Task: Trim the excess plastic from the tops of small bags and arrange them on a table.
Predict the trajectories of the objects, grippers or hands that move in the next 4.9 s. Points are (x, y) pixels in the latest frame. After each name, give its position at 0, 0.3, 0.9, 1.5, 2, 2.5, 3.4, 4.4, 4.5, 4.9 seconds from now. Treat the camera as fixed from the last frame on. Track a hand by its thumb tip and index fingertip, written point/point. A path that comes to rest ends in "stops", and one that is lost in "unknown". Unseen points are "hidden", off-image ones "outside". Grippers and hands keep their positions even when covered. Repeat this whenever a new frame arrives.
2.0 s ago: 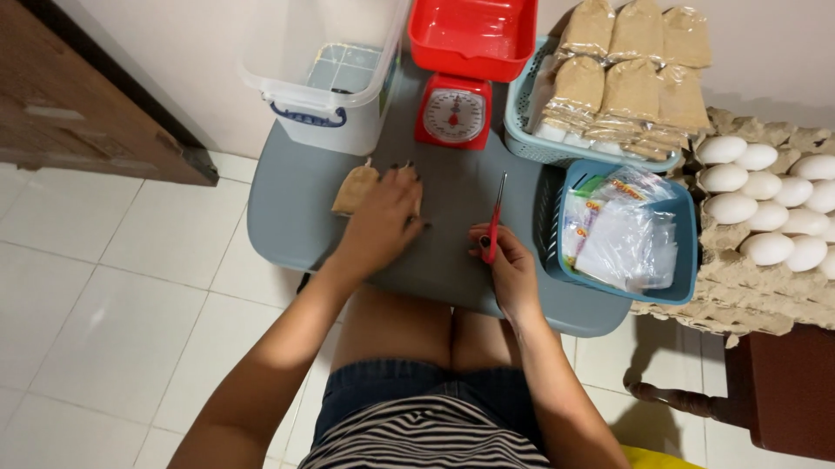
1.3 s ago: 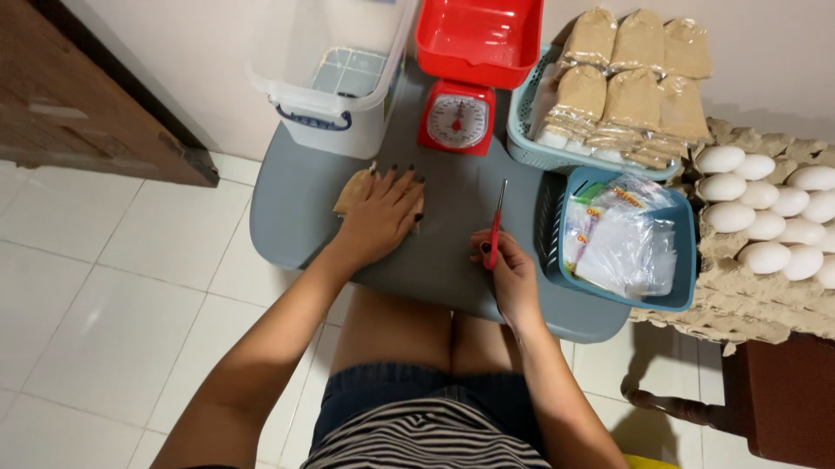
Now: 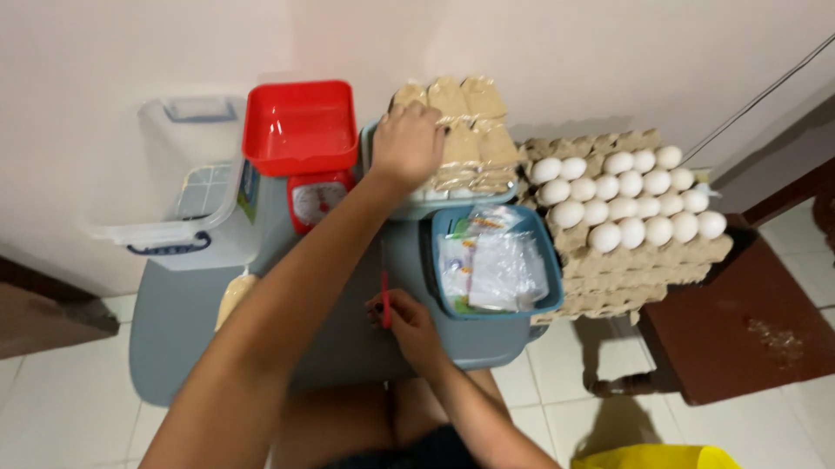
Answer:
red-handled scissors: (385, 297) (385, 300) (386, 304) (388, 294) (401, 289) (385, 292) (394, 284) (393, 310) (398, 321) (400, 345)
small bag of brown sugar: (447, 99) (447, 99) (450, 99) (458, 111) (355, 286) (357, 301) (358, 337) (351, 333) (347, 338) (341, 353)
left hand: (443, 130)/(436, 123) (451, 104)/(431, 97) (429, 96)/(430, 92) (442, 111)/(433, 93) (341, 288)/(334, 272) (350, 266)/(362, 262) (370, 298)/(378, 307) (355, 299)/(361, 284) (354, 306)/(362, 288) (357, 324)/(372, 306)
right hand: (380, 306)/(371, 306) (379, 305)/(370, 307) (378, 305)/(370, 302) (382, 304)/(373, 302) (395, 296)/(380, 297) (375, 305)/(365, 309) (383, 294)/(372, 289) (388, 323)/(382, 331) (395, 334)/(389, 344) (402, 358)/(407, 370)

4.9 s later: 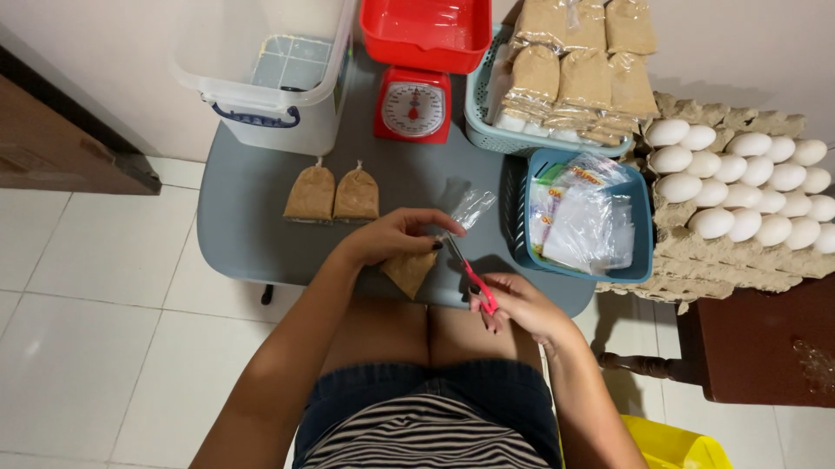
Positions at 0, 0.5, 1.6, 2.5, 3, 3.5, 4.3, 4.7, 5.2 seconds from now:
red-handled scissors: (474, 278) (475, 275) (475, 270) (490, 219) (597, 210) (579, 221) (579, 231) stops
small bag of brown sugar: (410, 270) (408, 272) (407, 273) (415, 270) (420, 261) (423, 254) (438, 231) (433, 241) (409, 209)
clear plastic offcut: hidden hidden (469, 215) (479, 200) (593, 178) hidden hidden hidden hidden
left hand: (440, 246)/(459, 232) (436, 254)/(458, 238) (440, 253)/(461, 234) (443, 248)/(466, 225) (443, 232)/(459, 213) (439, 225)/(455, 205) (431, 232)/(428, 193) (428, 266)/(428, 245) (398, 215)/(397, 202)
right hand: (475, 290)/(475, 303) (481, 285)/(482, 294) (478, 284)/(481, 297) (492, 231)/(489, 217) (600, 225)/(606, 227) (593, 234)/(606, 231) (437, 242)/(433, 240) (442, 238)/(441, 230) (416, 199)/(418, 184)

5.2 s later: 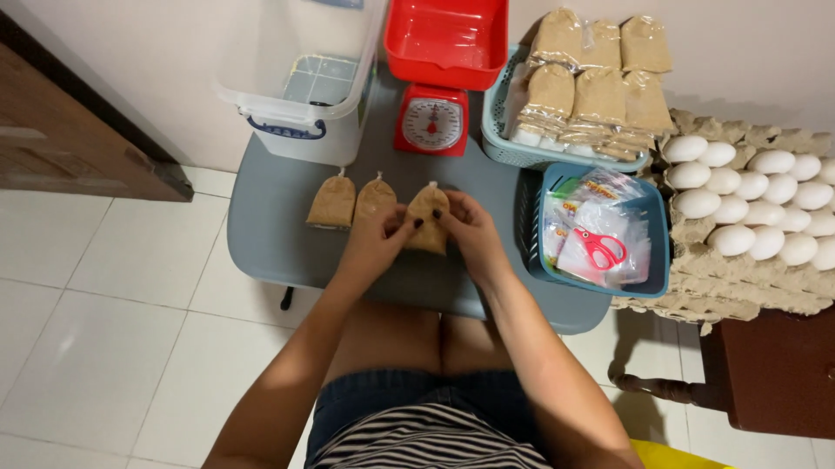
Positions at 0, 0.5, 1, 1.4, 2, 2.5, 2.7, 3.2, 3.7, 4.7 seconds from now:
small bag of brown sugar: (333, 202) (331, 199) (336, 195) (356, 183) (367, 176) stops
small bag of brown sugar: (374, 201) (377, 206) (384, 203) (402, 190) (408, 181) stops
small bag of brown sugar: (427, 219) (414, 208) (413, 208) (434, 195) (444, 186) stops
left hand: (416, 224)/(416, 212) (366, 219)/(369, 190) (383, 217)/(391, 184) (403, 204)/(411, 173) (414, 217)/(419, 184) (407, 213)/(408, 175) (398, 215)/(390, 177) (405, 216)/(401, 177) (403, 218)/(404, 176) (613, 101)/(594, 73)
right hand: (434, 209)/(436, 194) (417, 210)/(417, 182) (405, 217)/(406, 186) (425, 206)/(426, 174) (430, 210)/(432, 175) (431, 212)/(440, 175) (426, 217)/(443, 182) (426, 215)/(444, 180) (421, 223)/(445, 182) (610, 253)/(609, 250)

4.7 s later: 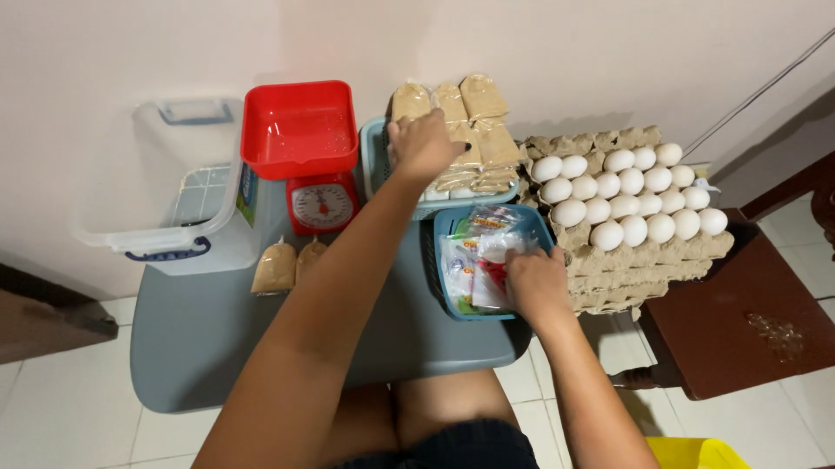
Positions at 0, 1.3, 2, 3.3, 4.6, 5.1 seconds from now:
red-handled scissors: (497, 271) (489, 264) (387, 299) (390, 322) (393, 338) (391, 338)
small bag of brown sugar: (455, 141) (355, 327) (363, 327) (334, 337) (328, 361) (328, 362)
left hand: (464, 149)/(442, 130) (343, 313)/(352, 298) (347, 315)/(351, 291) (340, 303)/(349, 290) (350, 328)/(362, 298) (351, 329)/(363, 299)
right hand: (514, 276)/(514, 272) (486, 287)/(498, 275) (387, 315)/(391, 296) (385, 338)/(384, 339) (394, 353)/(404, 361) (389, 353)/(402, 362)

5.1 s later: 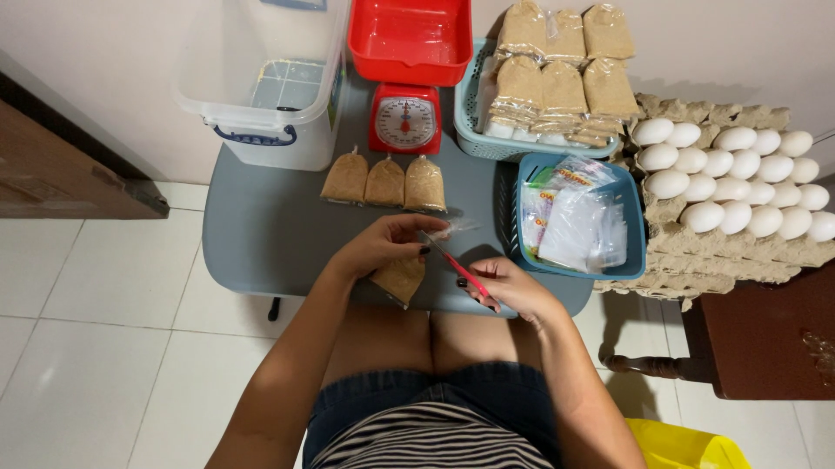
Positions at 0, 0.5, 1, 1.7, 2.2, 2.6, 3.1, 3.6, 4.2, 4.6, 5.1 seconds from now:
red-handled scissors: (462, 270) (458, 271) (469, 256) (462, 272) (465, 276) (469, 266) (464, 250) (467, 243) (484, 249) (478, 249) (470, 250)
small bag of brown sugar: (401, 278) (400, 279) (407, 272) (508, 271) (510, 272) (463, 239) (440, 245) (439, 241) (444, 259) (435, 247) (437, 242)
clear plastic offcut: hidden (453, 232) (433, 211) (578, 228) hidden hidden hidden hidden hidden hidden hidden
left hand: (429, 251)/(444, 225) (427, 254)/(445, 229) (421, 233)/(429, 204) (563, 249)/(588, 226) (554, 242)/(590, 227) (450, 199)/(461, 172) (433, 211)/(435, 194) (440, 258)/(442, 236) (439, 262)/(439, 241) (430, 241)/(435, 234) (436, 256)/(436, 228)
right hand: (460, 283)/(471, 295) (462, 286)/(472, 295) (471, 270)/(474, 274) (465, 264)/(467, 271) (469, 260)/(465, 266) (470, 264)/(470, 264) (449, 261)/(454, 237) (457, 255)/(463, 248) (456, 258)/(477, 236) (449, 265)/(471, 237) (456, 264)/(477, 244)

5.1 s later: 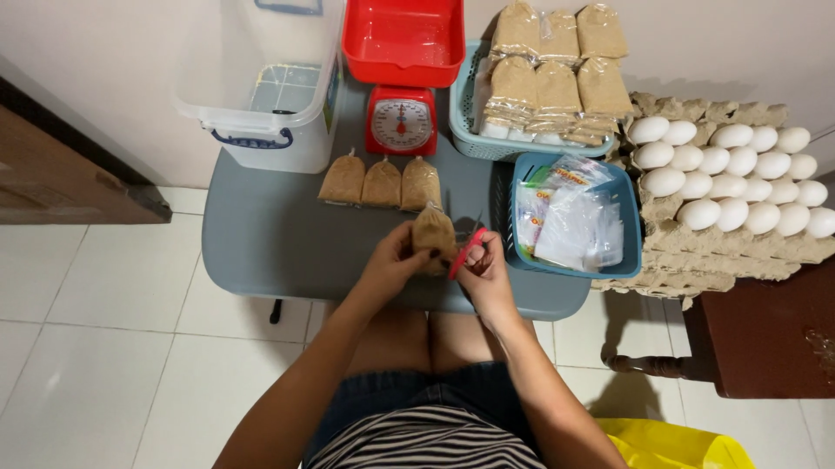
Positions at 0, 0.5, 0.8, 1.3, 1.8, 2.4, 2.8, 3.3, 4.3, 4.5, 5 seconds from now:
red-handled scissors: (467, 248) (485, 255) (491, 252) (494, 252) (488, 257) (480, 263) (483, 261) (481, 253) (467, 253) (453, 264) (453, 272)
small bag of brown sugar: (433, 240) (464, 188) (469, 195) (465, 195) stops
small bag of brown sugar: (517, 30) (517, 30) (517, 30) (517, 30) (517, 30) (517, 30) (522, 23) (485, 166) (399, 255) (393, 255) (395, 269)
left hand: (432, 254)/(432, 226) (472, 193)/(461, 177) (464, 194)/(461, 168) (491, 224)/(483, 185) (481, 220)/(484, 183) (556, 55)/(547, 16) (527, 34)/outside (478, 174)/(472, 129) (405, 226)/(419, 211) (402, 226)/(411, 212) (414, 245)/(428, 220)
right hand: (453, 262)/(474, 241) (469, 259)/(472, 241) (476, 253)/(471, 243) (478, 254)/(472, 245) (479, 259)/(471, 248) (467, 263)/(459, 259) (472, 260)/(465, 261) (466, 260)/(462, 241) (452, 265)/(444, 265) (447, 274)/(441, 283) (456, 281)/(458, 293)

